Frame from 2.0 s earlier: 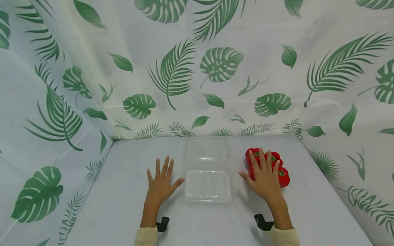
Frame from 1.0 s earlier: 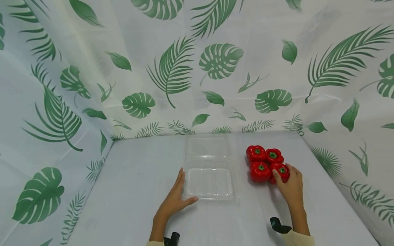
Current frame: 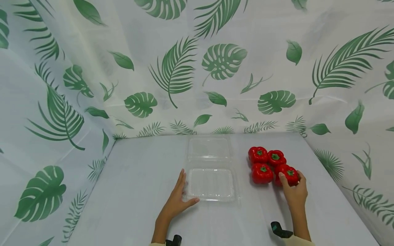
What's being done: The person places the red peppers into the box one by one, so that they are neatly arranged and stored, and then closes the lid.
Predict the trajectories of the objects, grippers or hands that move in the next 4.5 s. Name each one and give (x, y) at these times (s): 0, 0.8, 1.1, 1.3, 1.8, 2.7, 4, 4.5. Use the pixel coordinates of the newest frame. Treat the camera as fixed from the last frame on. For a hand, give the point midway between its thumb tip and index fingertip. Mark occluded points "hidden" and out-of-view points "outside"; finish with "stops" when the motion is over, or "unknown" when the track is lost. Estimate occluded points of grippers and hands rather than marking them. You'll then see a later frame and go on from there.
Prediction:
red bell pepper: (287, 176) (301, 173) (296, 168) (293, 166) (264, 162) (210, 172) (203, 175) (201, 171)
right hand: (297, 172) (310, 169) (305, 164) (300, 161) (270, 158) (215, 172) (210, 173) (210, 169)

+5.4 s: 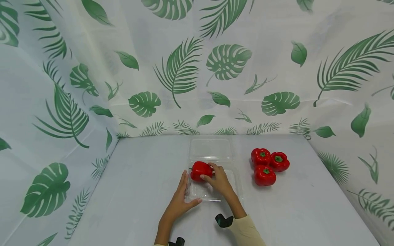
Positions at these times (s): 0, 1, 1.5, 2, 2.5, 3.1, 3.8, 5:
right hand: (211, 169) (211, 170) (215, 169) (222, 166) (251, 158) (274, 170) (272, 174) (270, 177)

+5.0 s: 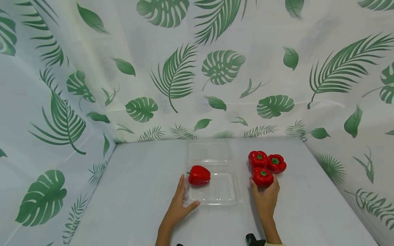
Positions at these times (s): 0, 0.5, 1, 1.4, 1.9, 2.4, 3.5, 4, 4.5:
red bell pepper: (262, 177) (262, 177) (254, 173) (239, 171) (227, 173) (225, 173) stops
right hand: (268, 178) (266, 178) (259, 173) (247, 172) (233, 173) (231, 172) stops

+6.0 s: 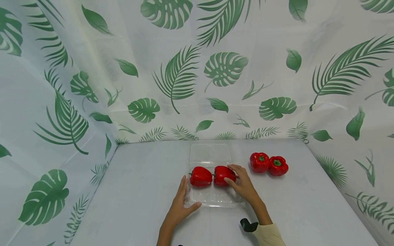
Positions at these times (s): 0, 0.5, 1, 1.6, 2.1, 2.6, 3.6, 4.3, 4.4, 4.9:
red bell pepper: (278, 166) (278, 166) (278, 166) (278, 166) (277, 165) (279, 168) (285, 170) (284, 175) (284, 175) (281, 175)
right hand: (232, 172) (237, 171) (272, 164) (286, 171) (283, 169) (284, 169) (295, 170) (299, 172) (299, 172) (292, 171)

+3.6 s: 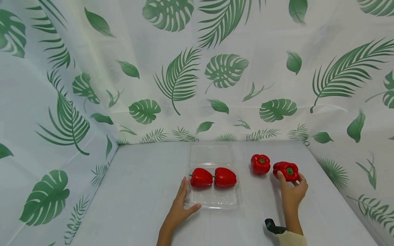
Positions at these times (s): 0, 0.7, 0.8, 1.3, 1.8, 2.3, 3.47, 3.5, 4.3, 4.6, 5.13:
red bell pepper: (286, 172) (285, 177) (284, 177) (281, 176) (279, 178) (276, 176) (242, 176) (240, 176) (212, 188) (207, 190) (202, 193)
right hand: (295, 171) (300, 174) (299, 173) (292, 173) (292, 171) (286, 172) (248, 173) (247, 174) (216, 186) (211, 188) (206, 191)

